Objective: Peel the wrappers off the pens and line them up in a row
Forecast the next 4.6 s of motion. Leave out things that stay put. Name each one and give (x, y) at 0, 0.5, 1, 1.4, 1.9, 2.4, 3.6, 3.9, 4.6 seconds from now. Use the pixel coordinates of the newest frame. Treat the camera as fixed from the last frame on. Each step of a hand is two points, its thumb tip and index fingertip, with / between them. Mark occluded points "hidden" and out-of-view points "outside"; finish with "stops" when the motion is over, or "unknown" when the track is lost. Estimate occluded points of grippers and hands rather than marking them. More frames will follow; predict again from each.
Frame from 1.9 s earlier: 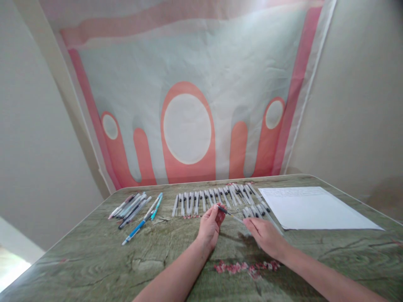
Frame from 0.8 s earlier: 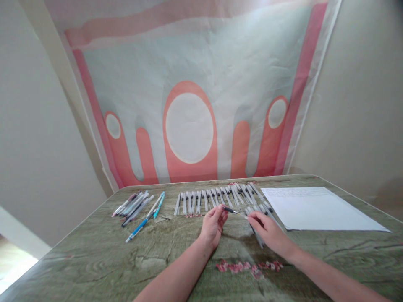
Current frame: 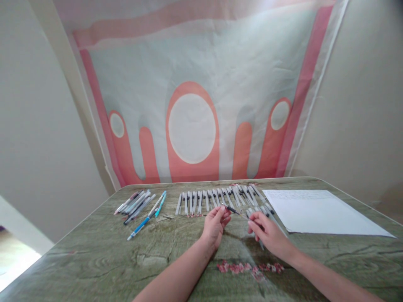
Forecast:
clear pen with black grip: (241, 215) (241, 222) (248, 211) (254, 216) (254, 226) (252, 222) stops
thin pen refill: hidden hidden (201, 197) (224, 220) (231, 232) (244, 229) (248, 229) (249, 231) (251, 233)
left hand: (224, 209)/(225, 209) (220, 208)/(220, 210) (188, 194)/(188, 198) (213, 202)/(214, 207) (224, 211)/(223, 216) (242, 214)/(240, 219) (243, 210)/(240, 220) (241, 212)/(240, 224) (247, 217)/(243, 222)
right hand: (251, 223)/(251, 223) (250, 229)/(248, 227) (257, 219)/(255, 217) (261, 219)/(253, 214) (259, 222)/(252, 219) (255, 230)/(254, 231) stops

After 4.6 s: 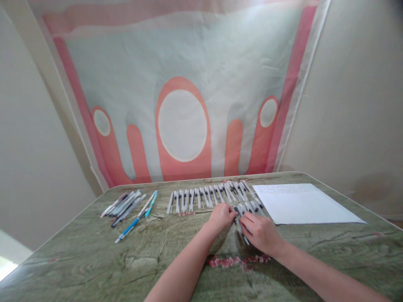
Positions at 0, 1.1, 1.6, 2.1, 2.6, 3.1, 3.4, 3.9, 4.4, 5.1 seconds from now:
translucent white pen: hidden hidden hidden (132, 204) (171, 214) (233, 230) (232, 233) (232, 237) (231, 238) (217, 235)
left hand: (237, 213)/(233, 218) (230, 214)/(231, 222) (159, 198)/(159, 201) (140, 206)/(135, 207) unknown
right hand: (244, 224)/(242, 226) (240, 237)/(241, 241) (238, 240)/(238, 242) (238, 243)/(238, 244) (239, 243)/(236, 244) (248, 214)/(244, 206) (243, 216)/(240, 218) (238, 227)/(240, 234) (239, 220)/(240, 227) (232, 206)/(231, 208)

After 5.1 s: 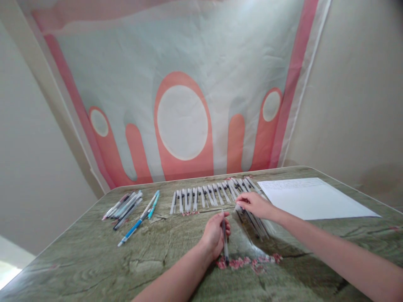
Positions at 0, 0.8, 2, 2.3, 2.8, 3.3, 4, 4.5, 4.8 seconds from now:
translucent white pen: (225, 235) (225, 236) (230, 232) (233, 234) (231, 230) stops
left hand: (224, 214)/(227, 214) (226, 214)/(229, 215) (227, 209)/(231, 208) (230, 210)/(235, 212) (233, 213)/(234, 216) (235, 216)/(236, 220) (233, 214)/(233, 216) stops
right hand: (239, 204)/(238, 206) (234, 205)/(231, 205) (232, 202)/(229, 205) (231, 204)/(230, 208) (232, 204)/(234, 209) (240, 194)/(241, 198) (237, 208)/(239, 211) stops

